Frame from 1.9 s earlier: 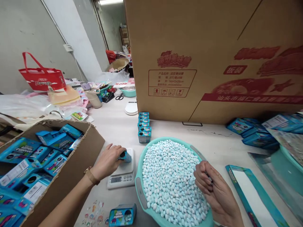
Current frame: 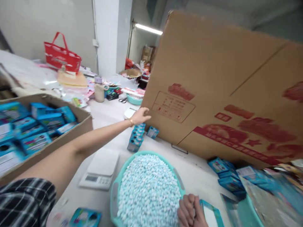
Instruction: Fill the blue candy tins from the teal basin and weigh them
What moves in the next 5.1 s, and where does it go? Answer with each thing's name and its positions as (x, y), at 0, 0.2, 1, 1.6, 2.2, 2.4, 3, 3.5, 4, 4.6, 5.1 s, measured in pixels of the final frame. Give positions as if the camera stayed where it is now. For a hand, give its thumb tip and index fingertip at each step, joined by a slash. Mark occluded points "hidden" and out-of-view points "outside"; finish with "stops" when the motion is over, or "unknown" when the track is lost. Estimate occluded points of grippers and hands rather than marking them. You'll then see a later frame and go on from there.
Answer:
blue candy tin: (86, 218) (86, 218) (96, 162) (105, 153) (105, 153) (105, 153) (108, 155) (122, 158) (147, 170) (107, 150) (101, 152)
handful of pale blue candies: hidden hidden (174, 209) (173, 190) (143, 157) (131, 149) (137, 161) (142, 171) (149, 176) (157, 178) (146, 163)
left hand: (150, 119)/(151, 113) (123, 137)/(128, 124) (95, 167)/(100, 160) (74, 153)/(69, 139) (96, 157)/(97, 141) (106, 160)/(108, 144) (110, 160)/(111, 149) (119, 161)/(124, 154) (139, 169)/(147, 171) (111, 154)/(109, 146) (97, 157)/(96, 137)

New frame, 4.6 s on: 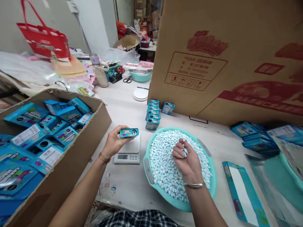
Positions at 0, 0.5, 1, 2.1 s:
handful of pale blue candies: (185, 151) (171, 139) (159, 134) hidden
left hand: (134, 137)/(130, 130) (122, 141)/(115, 123) (115, 135)/(112, 124) (129, 141)/(130, 130)
right hand: (182, 140)/(182, 141) (169, 131)/(167, 131) (156, 127)/(155, 126) (139, 123)/(138, 122)

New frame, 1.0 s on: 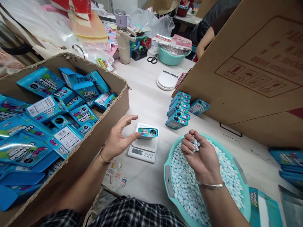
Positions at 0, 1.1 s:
left hand: (140, 133)/(139, 118) (150, 139)/(154, 126)
right hand: (191, 133)/(192, 132) (176, 126)/(171, 122)

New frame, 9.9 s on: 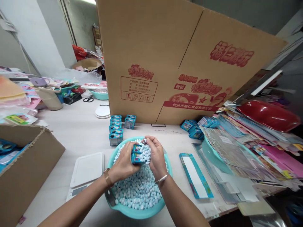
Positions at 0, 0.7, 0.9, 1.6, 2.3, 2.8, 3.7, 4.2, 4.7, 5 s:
blue candy tin: (138, 149) (132, 168) (139, 167) (137, 153) (138, 156) (140, 157) (133, 176) (137, 154) (135, 151) (137, 151)
blue candy tin: (138, 158) (130, 173) (138, 172) (137, 163) (137, 166) (139, 167) (129, 181) (137, 164) (134, 161) (135, 161)
handful of pale blue candies: (146, 152) hidden hidden (146, 157) (143, 160) hidden hidden (147, 154) (145, 155) (144, 155)
left hand: (138, 162)/(139, 144) (126, 170)/(136, 160) (132, 171)/(142, 160) (138, 166)/(137, 147) (140, 172)/(137, 150) (142, 174)/(139, 151) (124, 184)/(137, 171) (138, 168)/(138, 149) stops
right hand: (147, 137)/(146, 137) (152, 161)/(153, 154) (148, 155)/(148, 152) (147, 139)/(146, 141) (149, 141)/(144, 144) (151, 143)/(144, 144) (146, 168)/(149, 159) (151, 141)/(149, 143) (146, 140)/(145, 142) (147, 142)/(146, 142)

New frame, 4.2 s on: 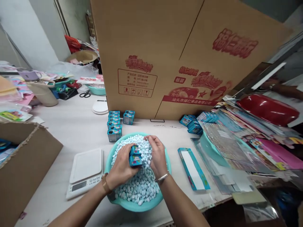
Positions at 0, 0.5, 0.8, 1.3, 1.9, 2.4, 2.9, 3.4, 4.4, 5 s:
blue candy tin: (135, 151) (134, 148) (136, 148) (136, 153) (115, 165) (86, 154) (85, 158) stops
blue candy tin: (136, 161) (133, 158) (134, 158) (134, 164) (109, 180) (84, 167) (80, 169) (32, 221) (95, 214) (95, 214)
handful of pale blue candies: (146, 151) (143, 152) (142, 153) hidden hidden hidden (153, 160) (155, 162) hidden hidden
left hand: (137, 165)/(136, 146) (136, 163)/(134, 143) (135, 165)/(135, 145) (138, 172)/(132, 147) (111, 193)/(111, 155) (89, 173)/(82, 151) (83, 174)/(81, 151) (42, 223)/(46, 200) (39, 185)/(40, 181) (63, 176)/(54, 161)
right hand: (150, 137)/(148, 140) (145, 137)/(143, 139) (146, 139)/(144, 139) (152, 144)/(145, 140) (148, 157)/(148, 151) (133, 167)/(134, 165) (152, 151)/(152, 150) (155, 150)/(153, 151) (148, 159)/(150, 157) (147, 163)/(151, 155)

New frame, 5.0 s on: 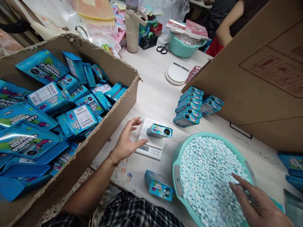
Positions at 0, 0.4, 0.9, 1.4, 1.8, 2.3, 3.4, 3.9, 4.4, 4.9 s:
blue candy tin: (160, 131) (166, 133) (251, 190) (265, 194) (173, 136) (157, 132) (160, 130) (207, 97) (224, 111) (242, 127)
left hand: (147, 138)/(141, 118) (166, 138)/(164, 128) (236, 184)/(283, 186) (251, 192)/(279, 183) (175, 144)/(171, 132) (144, 133)/(138, 114) (157, 137)/(164, 122) (207, 99)/(205, 85) unknown
right hand: (231, 187)/(231, 176) (254, 187)/(247, 178) (248, 176)/(246, 172) (257, 182)/(257, 180) (265, 196)/(263, 193) (263, 187)/(258, 191) (193, 138)/(188, 141) (273, 181)/(253, 177) outside/(300, 215) outside/(300, 223)

